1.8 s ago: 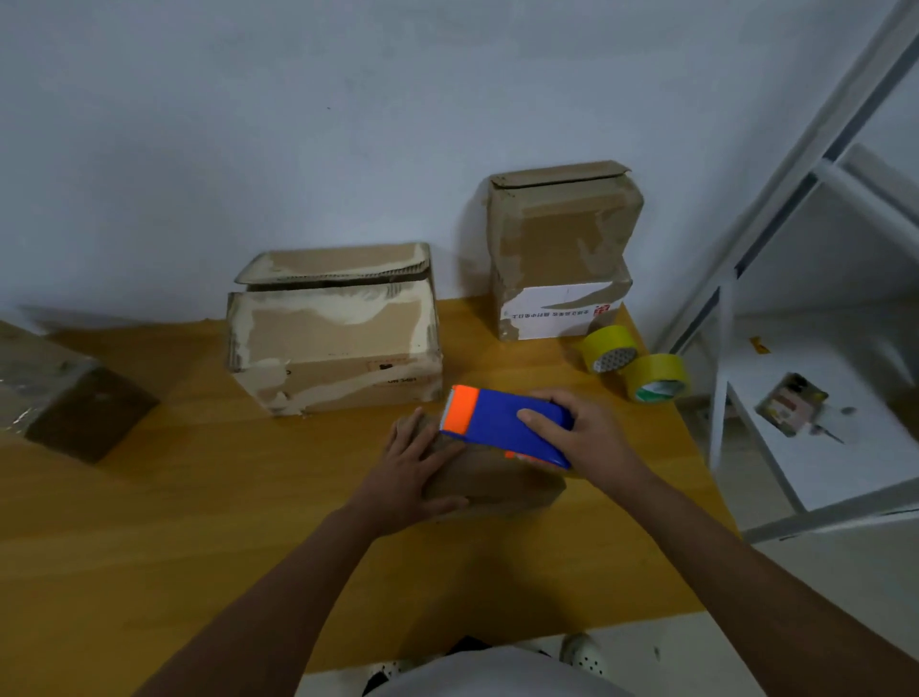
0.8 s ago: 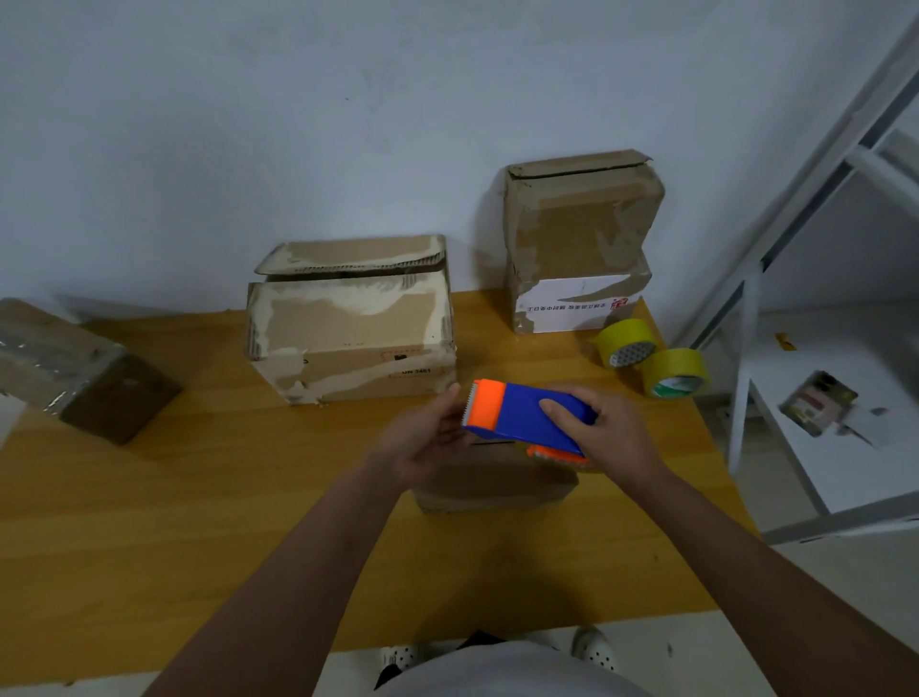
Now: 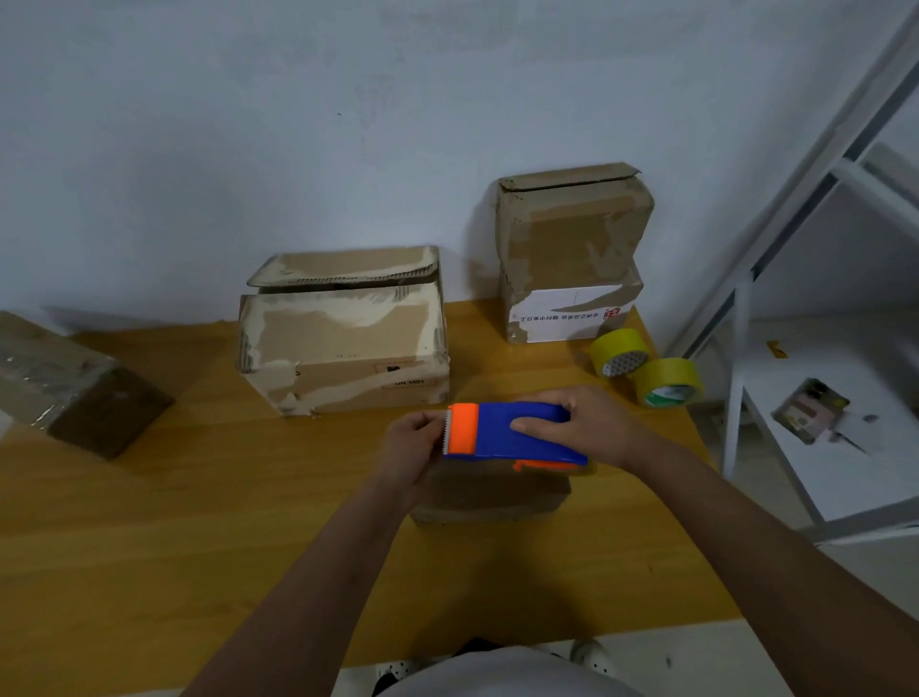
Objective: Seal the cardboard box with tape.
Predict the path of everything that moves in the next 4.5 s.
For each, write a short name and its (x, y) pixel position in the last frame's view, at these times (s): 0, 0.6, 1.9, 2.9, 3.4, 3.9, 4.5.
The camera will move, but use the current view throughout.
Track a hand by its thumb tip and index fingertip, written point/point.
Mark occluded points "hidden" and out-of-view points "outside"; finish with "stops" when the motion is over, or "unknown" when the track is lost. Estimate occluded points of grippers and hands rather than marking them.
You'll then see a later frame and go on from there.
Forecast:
small cardboard box: (491, 484) (491, 484) (491, 484) (487, 480) (496, 482) (487, 471) (474, 473)
blue and orange tape dispenser: (513, 434) (517, 445) (494, 443) (496, 445) (508, 447) (565, 443) (555, 452)
left hand: (443, 419)/(457, 423) (367, 442)/(379, 450) (397, 454)/(402, 458) (473, 509)/(449, 411) (480, 502)/(454, 411) (483, 504)/(459, 409) (496, 509)/(477, 415)
right hand: (513, 421)/(505, 400) (514, 426)/(512, 416) (488, 414)/(503, 414) (489, 414)/(506, 424) (499, 420)/(509, 417) (560, 421)/(565, 418) (542, 437)/(584, 449)

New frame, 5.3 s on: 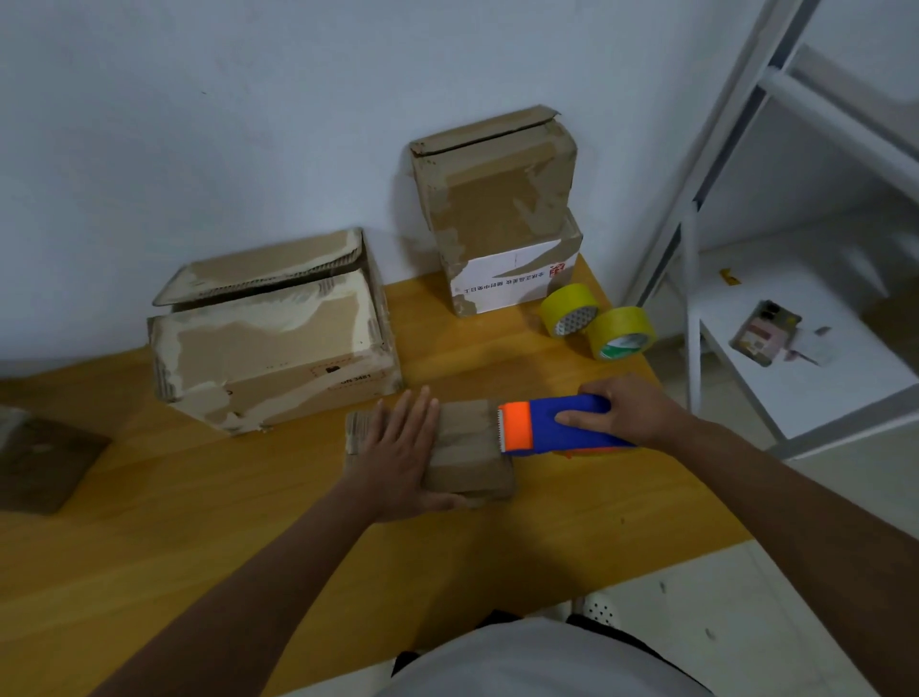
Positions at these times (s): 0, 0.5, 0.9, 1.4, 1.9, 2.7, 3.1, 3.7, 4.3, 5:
small cardboard box: (434, 457) (410, 459) (404, 459) (406, 456) (403, 456) (405, 457) (400, 459) (443, 441) (460, 443) (458, 389)
blue and orange tape dispenser: (564, 425) (547, 435) (542, 442) (583, 449) (542, 451) (550, 425) (553, 434) stops
left hand: (467, 497)/(437, 397) (480, 500)/(458, 397) (487, 504)/(466, 402) (489, 506)/(468, 401) (490, 503)/(468, 400) (490, 503)/(467, 401) (480, 495)/(466, 405) (484, 528)/(529, 430) (496, 516)/(462, 435) (484, 454)/(464, 389)
right hand: (558, 413)/(588, 422) (545, 426)/(570, 434) (542, 433)/(571, 442) (578, 437)/(610, 445) (538, 437)/(575, 450) (538, 444)/(549, 417) (463, 439)/(483, 410) (520, 443)/(534, 416) (512, 494)/(525, 457) (537, 449)/(550, 419)

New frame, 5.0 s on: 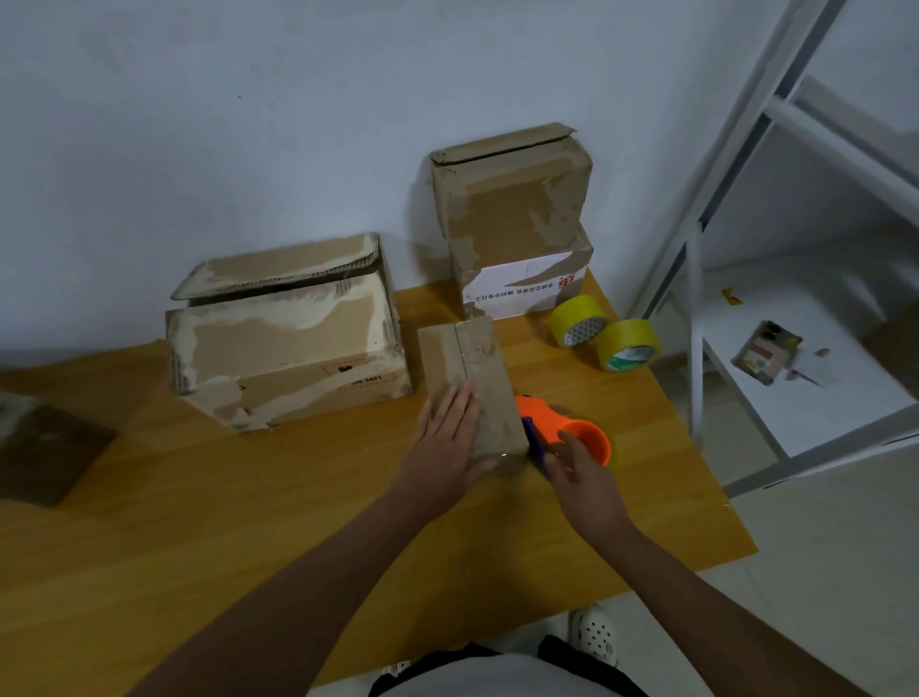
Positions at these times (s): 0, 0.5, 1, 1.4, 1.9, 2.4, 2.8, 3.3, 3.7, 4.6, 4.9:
blue and orange tape dispenser: (561, 435) (562, 434) (600, 410) (584, 410) (573, 418) (544, 426) (552, 412) (594, 409) (586, 419) (619, 403) (617, 400)
left hand: (494, 457)/(476, 392) (482, 458)/(472, 400) (486, 436)/(475, 377) (505, 354)/(515, 375) (498, 384)/(507, 383) (467, 390)/(479, 396) (462, 386)/(471, 390) (404, 406)/(412, 418) (401, 404)/(404, 415) (439, 422)/(415, 433) (443, 419)/(417, 431)
right hand: (547, 453)/(559, 424) (556, 462)/(566, 429) (608, 407)/(606, 430) (605, 403)/(614, 436) (585, 400)/(596, 418) (556, 414)/(548, 406) (562, 385)/(555, 383) (595, 386)/(584, 373) (583, 401)/(572, 390) (617, 391)/(615, 372) (611, 387)/(608, 372)

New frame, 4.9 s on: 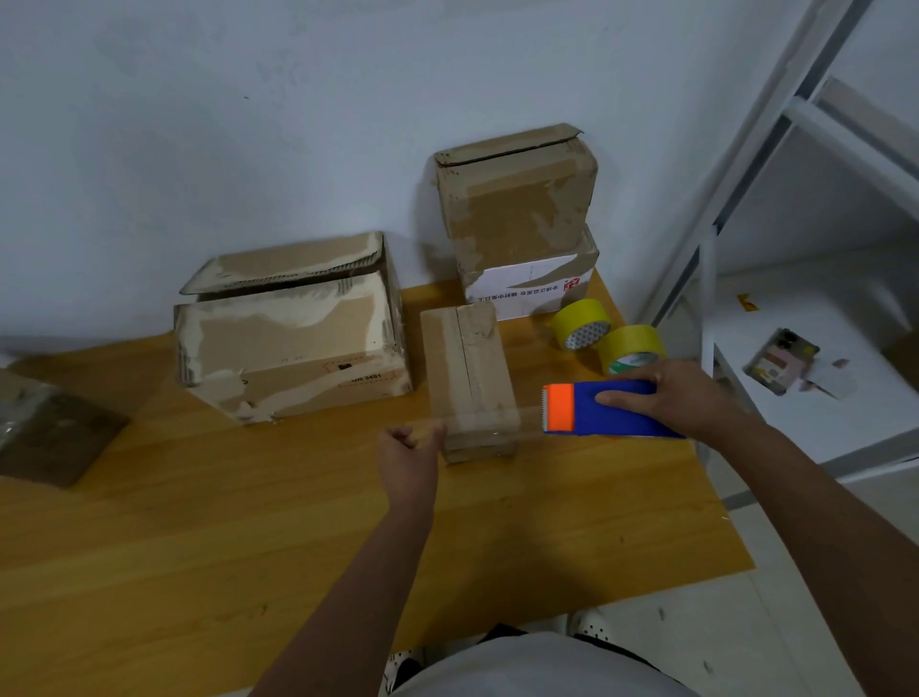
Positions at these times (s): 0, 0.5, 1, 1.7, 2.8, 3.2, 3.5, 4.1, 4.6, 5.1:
small cardboard box: (470, 379) (470, 379) (470, 379) (470, 379) (477, 366) (477, 365) stops
blue and orange tape dispenser: (609, 410) (593, 418) (598, 422) (600, 419) (610, 427) (643, 433) (619, 433) (627, 401) (617, 429) (617, 429)
left hand: (437, 420)/(412, 431) (424, 411)/(399, 419) (432, 411)/(403, 417) (465, 452)/(471, 404) (522, 408)/(529, 375) (522, 409)/(531, 378) (522, 410)/(529, 377) (522, 411)/(528, 379) (516, 397)/(525, 368) (515, 394)/(527, 368)
right hand: (604, 395)/(605, 379) (588, 403)/(584, 394) (594, 402)/(592, 402) (594, 401)/(597, 392) (610, 418)/(606, 396) (646, 425)/(644, 401) (618, 420)/(627, 401) (634, 396)/(652, 384) (549, 408)/(546, 394) (559, 400)/(550, 421)

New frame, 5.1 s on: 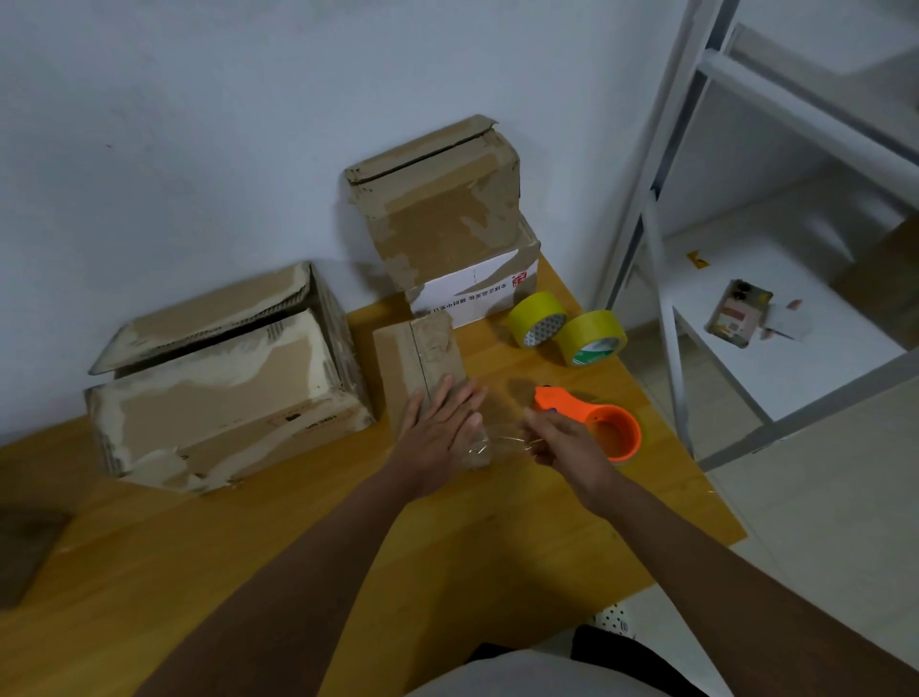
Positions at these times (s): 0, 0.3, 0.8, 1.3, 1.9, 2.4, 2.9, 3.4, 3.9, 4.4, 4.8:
left hand: (475, 416)/(485, 383) (475, 414)/(486, 385) (476, 423)/(484, 389) (474, 419)/(483, 388) (477, 454)/(483, 401) (492, 466)/(479, 402) (497, 447)/(471, 388) (489, 460)/(470, 391) (488, 456)/(467, 388) (479, 453)/(467, 389) (484, 465)/(468, 391)
right hand: (523, 412)/(518, 434) (530, 427)/(529, 439) (538, 418)/(532, 434) (537, 418)/(532, 430) (540, 430)/(532, 441) (528, 427)/(532, 438) (521, 417)/(522, 427) (484, 414)/(489, 424) (498, 426)/(492, 419) (468, 432)/(480, 400) (473, 433)/(474, 400)

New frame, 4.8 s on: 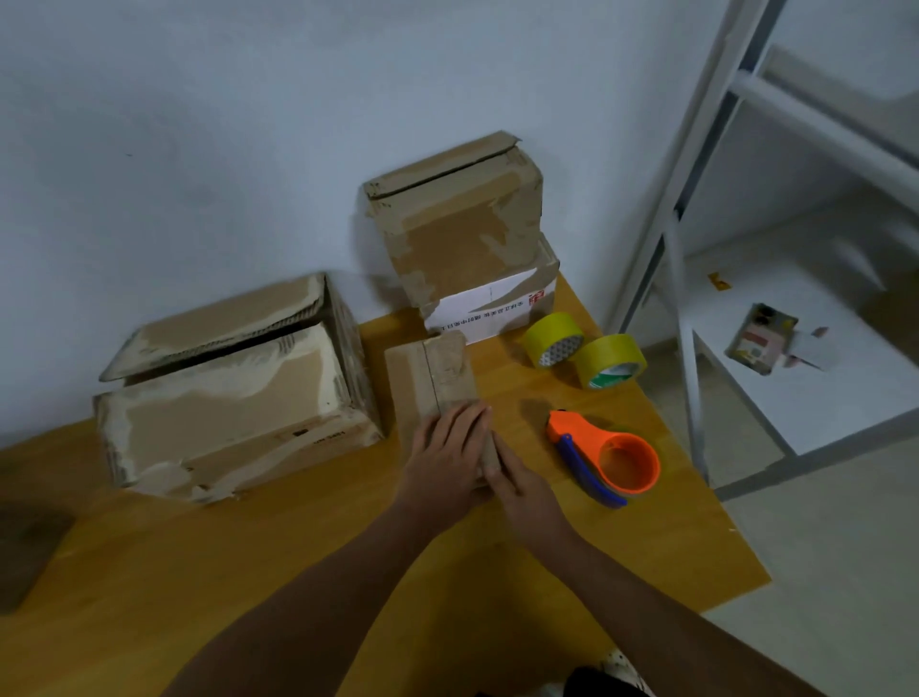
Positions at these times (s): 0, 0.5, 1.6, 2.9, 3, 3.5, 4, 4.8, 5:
small cardboard box: (439, 410) (431, 426) (428, 420) (436, 412) (438, 412) (433, 427) (446, 470) (439, 480) (432, 470)
left hand: (495, 492)/(480, 414) (426, 430)/(445, 398) (386, 489)/(389, 490) (419, 488)/(400, 437) (413, 488)/(395, 430) (377, 474)/(360, 433) (448, 537)/(442, 441) (443, 523)/(399, 459) (451, 518)/(420, 457)
right hand: (484, 460)/(487, 424) (451, 471)/(448, 409) (428, 492)/(412, 447) (427, 488)/(412, 442) (428, 488)/(413, 441) (397, 482)/(397, 429) (499, 428)/(511, 391) (481, 538)/(505, 475) (474, 523)/(496, 463)

